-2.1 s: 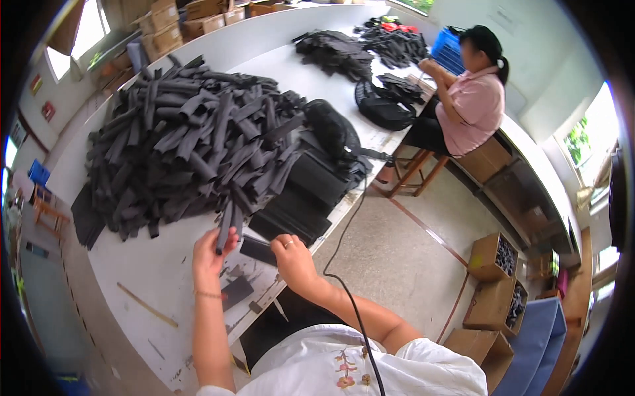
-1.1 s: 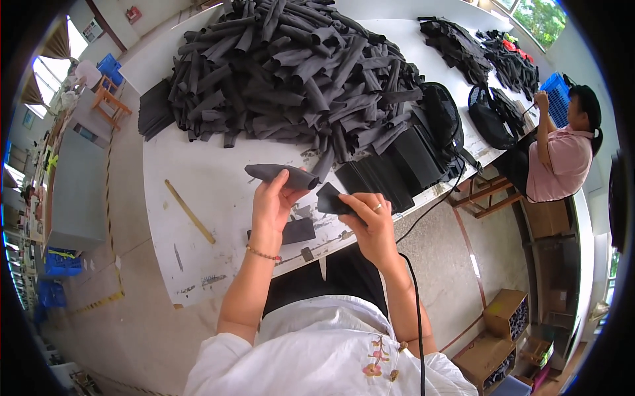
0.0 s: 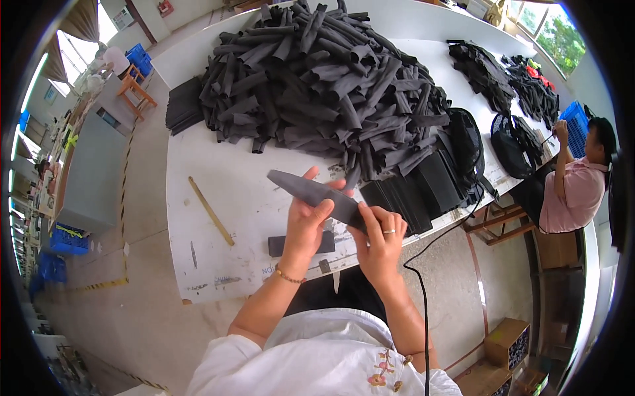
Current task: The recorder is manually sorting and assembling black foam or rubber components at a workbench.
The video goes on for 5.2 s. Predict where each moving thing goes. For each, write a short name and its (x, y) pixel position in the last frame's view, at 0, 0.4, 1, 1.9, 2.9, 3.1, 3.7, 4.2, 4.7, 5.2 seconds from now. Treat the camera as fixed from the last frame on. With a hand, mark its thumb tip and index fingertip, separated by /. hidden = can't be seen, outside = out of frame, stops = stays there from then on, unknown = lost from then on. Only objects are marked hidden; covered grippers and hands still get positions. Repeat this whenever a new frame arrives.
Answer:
dark gray fabric sleeve: (313, 193) (318, 197) (309, 208) (323, 211) (325, 217) (326, 219) (299, 241) (314, 242) stops
flat black insert strip: (362, 219) (360, 229) (346, 234) (358, 223) hidden hidden hidden hidden hidden hidden
dark gray fabric sleeve: (352, 174) (352, 174) (352, 174) (352, 174) (352, 174) (352, 174) (352, 174) (352, 186) (337, 177) (298, 183)
flat black insert strip: hidden hidden hidden hidden (351, 212) (351, 212) (351, 212) (357, 217) (407, 209) (340, 226)
left hand: (329, 196)/(323, 172) (345, 196)/(359, 191) (326, 201)/(340, 199) (333, 200)/(347, 192) (294, 200)/(299, 197) (294, 201)/(301, 199) (273, 236)/(268, 233) (348, 181)/(339, 176) (331, 175)/(332, 178) (292, 185)/(305, 183)
right hand: (352, 228)/(361, 204) (355, 238)/(358, 221) (353, 253)/(355, 245) (360, 233)/(365, 229) (358, 224)/(361, 221) (357, 224)/(360, 220) (325, 230)/(329, 233) (357, 233)/(362, 227) (392, 223)/(391, 209) (346, 236)/(355, 225)

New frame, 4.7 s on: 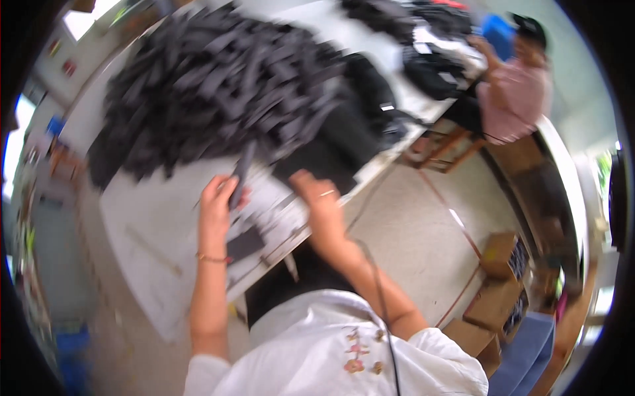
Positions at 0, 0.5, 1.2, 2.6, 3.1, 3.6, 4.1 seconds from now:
dark gray fabric sleeve: (240, 176) (208, 197) (216, 201) (223, 226) (204, 223) (214, 219) (223, 211)
flat black insert strip: (297, 185) (237, 228) (234, 230) (228, 239) (224, 238) (232, 231) (233, 227)
left hand: (234, 177)/(237, 179) (206, 201)/(217, 194) (213, 197)/(222, 194) (229, 210)/(241, 204) (223, 213)/(236, 206) (227, 208)/(242, 199) (222, 199)/(235, 187)
right hand: (309, 199)/(301, 187) (267, 229)/(270, 217) (270, 225)/(258, 209) (259, 233)/(255, 222) (266, 239)/(259, 225) (268, 229)/(266, 222) (268, 221)/(272, 216)

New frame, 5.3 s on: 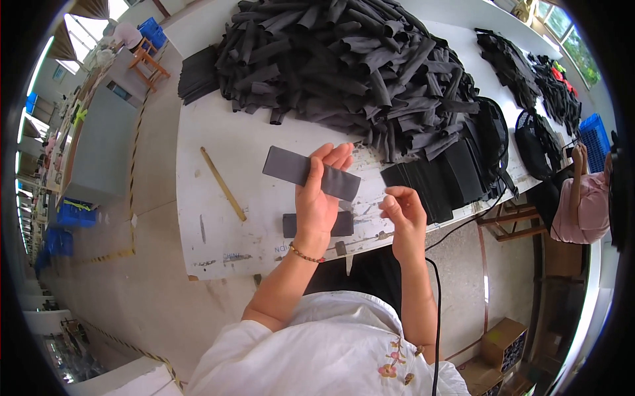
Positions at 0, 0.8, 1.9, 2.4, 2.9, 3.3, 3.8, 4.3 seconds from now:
dark gray fabric sleeve: (311, 173) (327, 205) (331, 215) stops
dark gray fabric sleeve: hidden hidden hidden (345, 94) (346, 125) (330, 156) (305, 169) (311, 168)
flat black insert strip: hidden hidden hidden hidden (361, 185) (356, 184) (367, 196) (365, 217)
left hand: (315, 158)/(334, 146) (290, 191)/(289, 181) (318, 174)/(318, 160) (360, 92)/(342, 96) (342, 133)/(342, 136) (324, 166)/(329, 164) (311, 178)/(321, 173) (311, 171)/(323, 162)
right hand: (385, 195)/(383, 194) (362, 202)/(366, 201) (389, 206)/(397, 191) (373, 206)/(382, 188) (363, 209)/(371, 202) (349, 210)/(359, 201) (359, 219)/(370, 213) (363, 242)/(374, 228)

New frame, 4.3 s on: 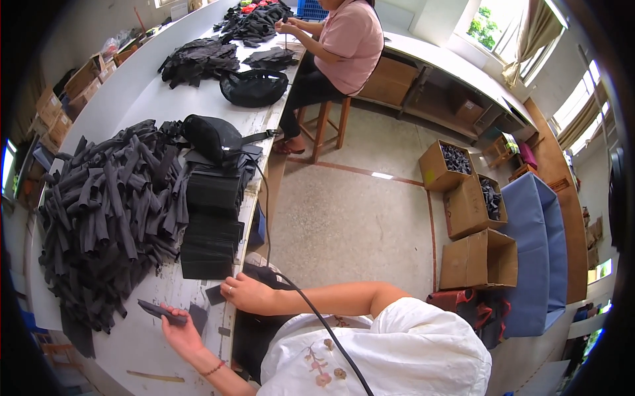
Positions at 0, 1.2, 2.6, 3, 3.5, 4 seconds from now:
flat black insert strip: (216, 294) (197, 293) (187, 287) (190, 299) (196, 297) (202, 288)
left hand: (163, 314)/(162, 300) (155, 298)/(160, 289) (165, 291)/(167, 289) (163, 295)/(165, 283) (162, 301)/(167, 289) (156, 303)/(159, 289)
right hand: (236, 305)/(229, 291) (214, 299)/(193, 287) (198, 286)/(183, 283) (200, 306)/(181, 293) (215, 305)/(203, 297) (211, 295)/(208, 291)

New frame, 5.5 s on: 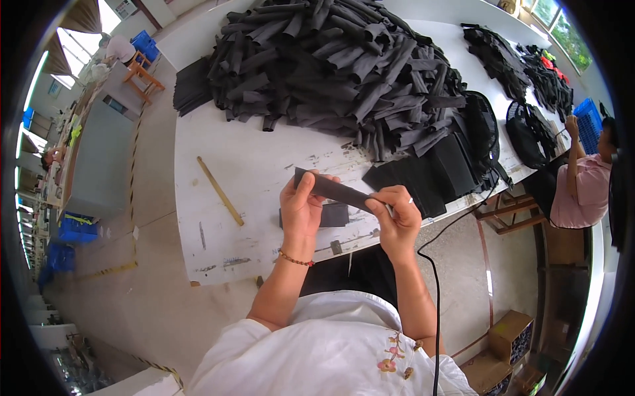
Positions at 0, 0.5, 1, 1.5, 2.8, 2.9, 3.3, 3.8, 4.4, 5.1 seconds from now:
dark gray fabric sleeve: (335, 191) (331, 194) (321, 243) (328, 240) stops
dark gray fabric sleeve: hidden hidden hidden hidden hidden hidden hidden (363, 88) (355, 159) (338, 183)
flat black insert strip: hidden hidden hidden hidden (388, 185) (388, 185) (392, 198) (392, 205) (390, 209) (384, 209)
left hand: (305, 175)/(317, 169) (292, 171)/(302, 168) (293, 234)/(290, 235) (325, 229)/(332, 204) (434, 383)/(449, 384) (444, 350)/(464, 350) (448, 393)/(461, 392) (371, 97)/(364, 92) (352, 160)/(351, 157) (312, 157)/(320, 155)
right hand: (367, 202)/(374, 198) (362, 199)/(365, 198) (345, 235)/(349, 233) (377, 221)/(380, 217) (403, 192)/(409, 187) (396, 196)/(404, 186) (388, 206)/(400, 197) (380, 217)/(397, 214) (373, 223)/(392, 223) (366, 206)/(368, 208)

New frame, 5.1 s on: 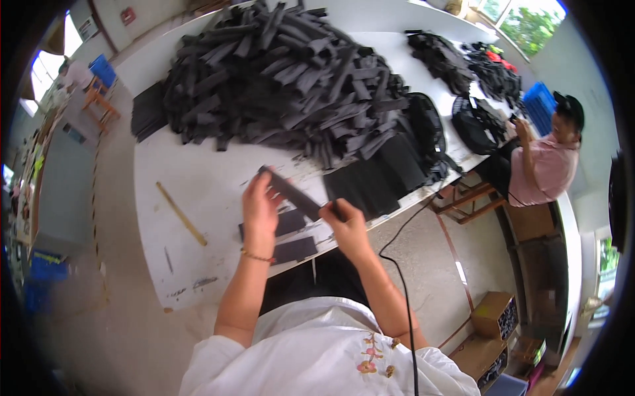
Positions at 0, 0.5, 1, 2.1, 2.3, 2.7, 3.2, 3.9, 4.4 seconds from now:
dark gray fabric sleeve: (292, 194) (283, 200) (269, 196) (293, 197) (290, 200) (284, 205) (302, 210) (302, 203) (302, 200)
flat black insert strip: (338, 211) (328, 213) (328, 206) (324, 212) (324, 213) (328, 213) (343, 210) (327, 212) (325, 213)
left hand: (264, 172)/(272, 169) (286, 195)/(291, 189) (274, 191)/(276, 184) (298, 192)/(303, 184) (295, 194)/(299, 186) (291, 201)/(296, 195) (310, 208)/(317, 200) (309, 201)/(311, 194) (310, 196)/(312, 190)
right hand: (321, 212)/(324, 213) (312, 211)/(315, 213) (315, 217)/(328, 207) (326, 220)/(330, 205) (326, 223)/(332, 206) (336, 223)/(340, 207) (348, 215)/(349, 201) (324, 225)/(332, 207) (322, 224)/(331, 208)

